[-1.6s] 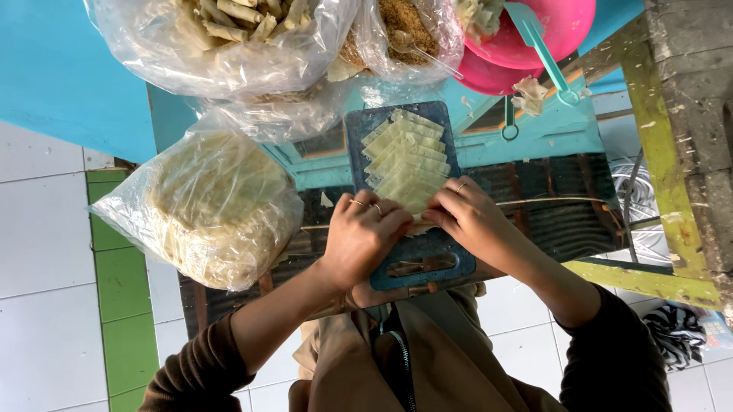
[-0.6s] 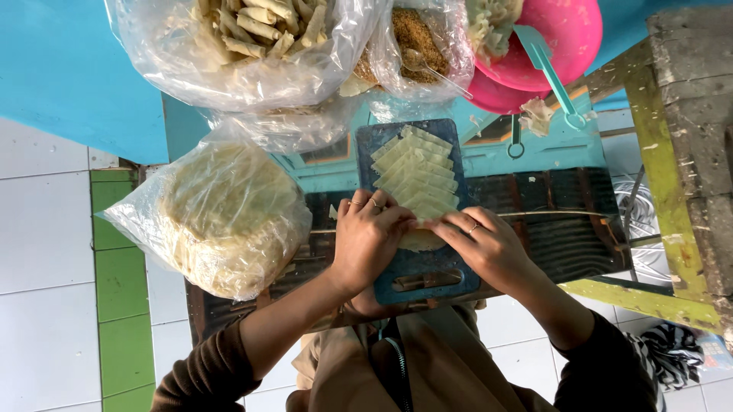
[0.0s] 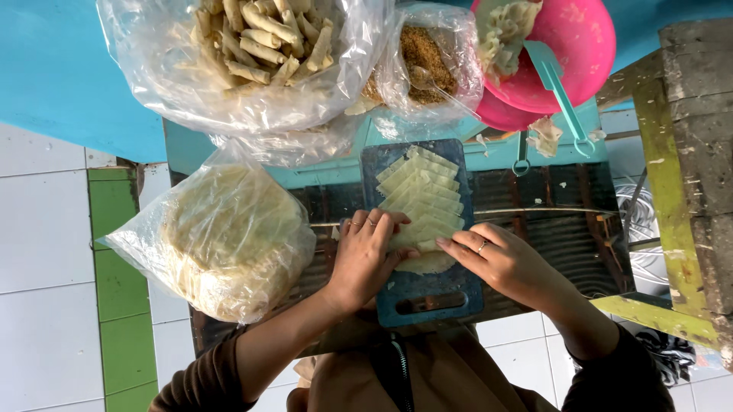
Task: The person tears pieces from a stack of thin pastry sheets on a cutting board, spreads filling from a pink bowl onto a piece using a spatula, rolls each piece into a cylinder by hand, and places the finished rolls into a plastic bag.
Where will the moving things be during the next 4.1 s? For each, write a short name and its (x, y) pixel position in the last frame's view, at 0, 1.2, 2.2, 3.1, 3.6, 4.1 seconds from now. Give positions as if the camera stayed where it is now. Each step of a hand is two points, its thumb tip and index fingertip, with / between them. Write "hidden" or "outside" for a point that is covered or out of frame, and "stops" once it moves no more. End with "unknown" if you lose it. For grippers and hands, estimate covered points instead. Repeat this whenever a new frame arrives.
left hand: (412, 253)/(405, 221) (423, 255)/(412, 248) (415, 244)/(405, 236) (405, 238)/(403, 228) stops
right hand: (472, 255)/(442, 236) (504, 203)/(509, 180) (529, 229)/(537, 223) (457, 108)/(481, 80) (453, 106)/(466, 81) (450, 102)/(445, 90)

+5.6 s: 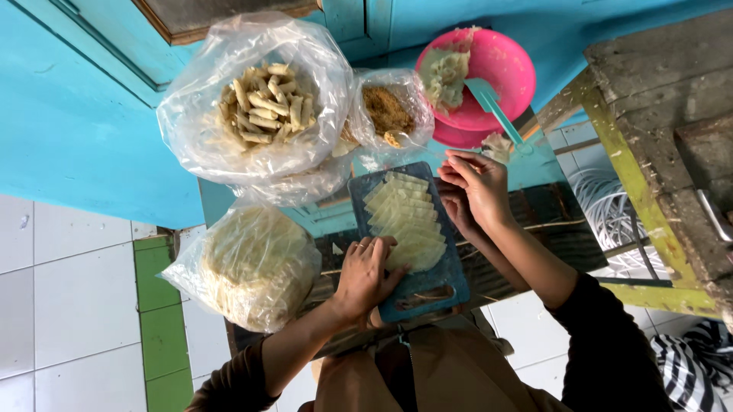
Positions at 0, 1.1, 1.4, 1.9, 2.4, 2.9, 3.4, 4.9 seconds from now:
small clear plastic spoon: (421, 147) (444, 257) (448, 255) (442, 183) (413, 131) stops
left hand: (405, 268)/(394, 242) (415, 264)/(399, 236) (408, 264)/(398, 238) (401, 264)/(400, 241) (410, 272)/(403, 246) (398, 273)/(411, 258) (399, 275)/(416, 253) (426, 287)/(428, 268)
right hand: (455, 158)/(450, 153) (487, 263)/(482, 258) (486, 267)/(485, 261) (490, 197)/(487, 190) (453, 236)/(462, 222) (440, 252)/(447, 246) (431, 262)/(428, 245) (420, 247)/(427, 238)

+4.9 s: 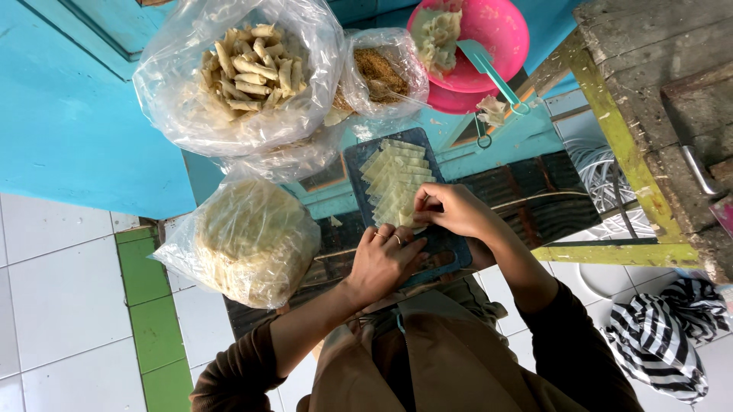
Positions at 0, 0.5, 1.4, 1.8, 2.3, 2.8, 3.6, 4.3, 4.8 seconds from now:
thin pastry wrapper piece: (410, 222) (413, 219) (414, 221) (412, 221) (410, 220) (409, 211) (405, 202) (336, 45) hidden
left hand: (423, 258)/(425, 238) (420, 253)/(420, 228) (406, 229)/(402, 221) (404, 220)/(394, 219) (402, 225)/(400, 219) (401, 204)/(393, 203) (397, 218)/(385, 202) (401, 211)/(392, 205) (401, 208)/(394, 208)
right hand: (415, 218)/(421, 209) (416, 217)/(423, 206) (422, 227)/(426, 218) (420, 218)/(428, 212) (422, 221)/(416, 214) (422, 210)/(416, 202) (434, 200)/(414, 191) (363, 50)/(356, 32) (410, 100)/(417, 88)

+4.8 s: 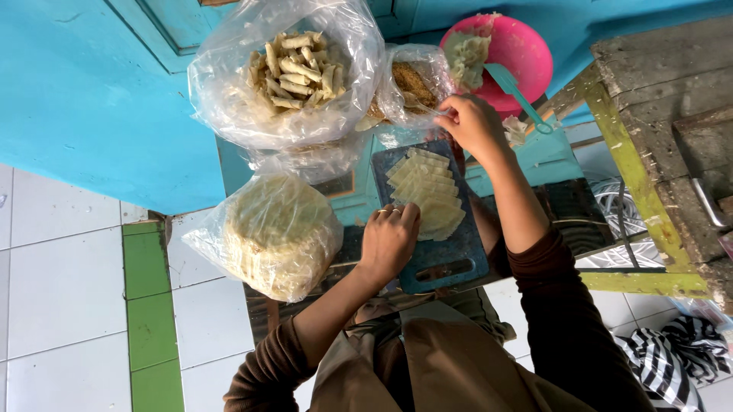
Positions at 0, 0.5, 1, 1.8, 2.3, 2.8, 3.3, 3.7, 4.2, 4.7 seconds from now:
small clear plastic spoon: (429, 109) (427, 104) (430, 98) (460, 214) (454, 225) (465, 146) (432, 110) stops
left hand: (418, 218)/(411, 217) (412, 232)/(418, 211) (413, 229)/(413, 209) (426, 235)/(409, 205) (433, 238)/(409, 203) (420, 227)/(410, 204) (423, 247)/(418, 220) (419, 245)/(425, 229) (420, 243)/(430, 230) (421, 222)/(417, 220)
right hand: (434, 116)/(441, 106) (438, 103)/(440, 98) (441, 99)/(438, 91) (487, 222)/(481, 214) (485, 230)/(482, 223) (491, 160)/(494, 154) (457, 217)/(470, 208) (450, 220)/(457, 215) (438, 231)/(443, 219) (436, 231)/(435, 220)

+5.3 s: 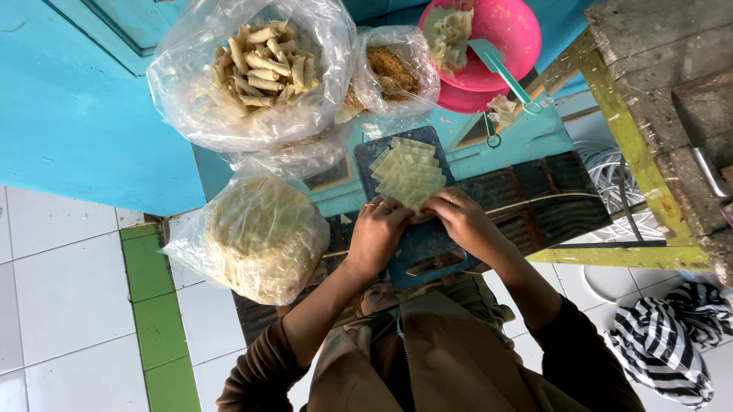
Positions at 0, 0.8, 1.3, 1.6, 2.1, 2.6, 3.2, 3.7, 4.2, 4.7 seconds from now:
small clear plastic spoon: (413, 95) (413, 95) (413, 95) (413, 95) (413, 95) (413, 95) (413, 95) (418, 82) (410, 82) (427, 84)
thin pastry wrapper piece: (417, 212) (415, 212) (415, 205) (418, 206) (413, 202) (436, 186) hidden hidden hidden hidden
left hand: (411, 220)/(411, 212) (409, 211)/(402, 206) (410, 208)/(400, 201) (408, 208)/(406, 201) (411, 202)/(397, 192) (402, 206)/(394, 199) (414, 206)/(403, 195) (404, 209)/(403, 194) (404, 210)/(400, 195) (401, 206)/(399, 190)
right hand: (434, 212)/(426, 205) (428, 210)/(425, 204) (425, 204)/(427, 194) (429, 203)/(426, 196) (430, 201)/(426, 194) (450, 193)/(437, 174) (410, 82)/(414, 71) (432, 82)/(431, 76) (423, 76)/(422, 71) (453, 82)/(451, 78)

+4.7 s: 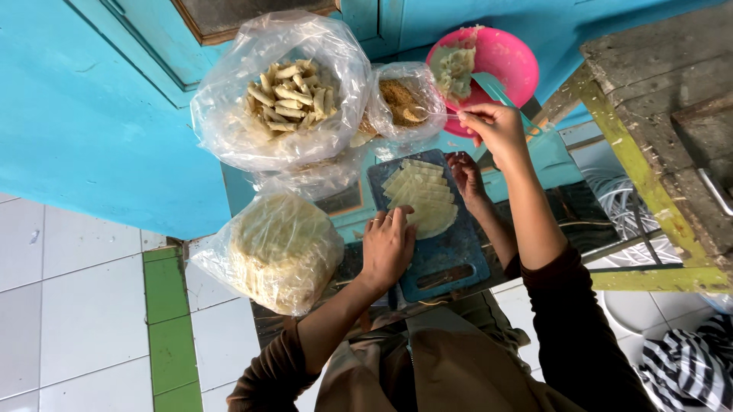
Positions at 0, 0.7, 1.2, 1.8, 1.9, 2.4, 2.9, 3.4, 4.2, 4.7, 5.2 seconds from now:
small clear plastic spoon: (435, 114) (456, 211) (454, 213) (455, 219) (459, 220) (436, 109) (424, 120) stops
left hand: (412, 227)/(410, 211) (427, 233)/(408, 204) (425, 232)/(408, 204) (422, 231)/(409, 206) (419, 229)/(409, 206) (410, 227)/(409, 209) (411, 228)/(411, 211) (419, 243)/(415, 215) (415, 238)/(422, 233) (417, 237)/(422, 234) (419, 223)/(414, 213)
right hand: (459, 112)/(457, 109) (482, 212)/(480, 205) (483, 217)/(483, 209) (486, 223)/(486, 217) (493, 224)/(492, 218) (461, 109)/(461, 101) (451, 147)/(463, 142) (449, 221)/(457, 213) (445, 236)/(435, 222) (443, 234)/(433, 221) (441, 222)/(433, 213)

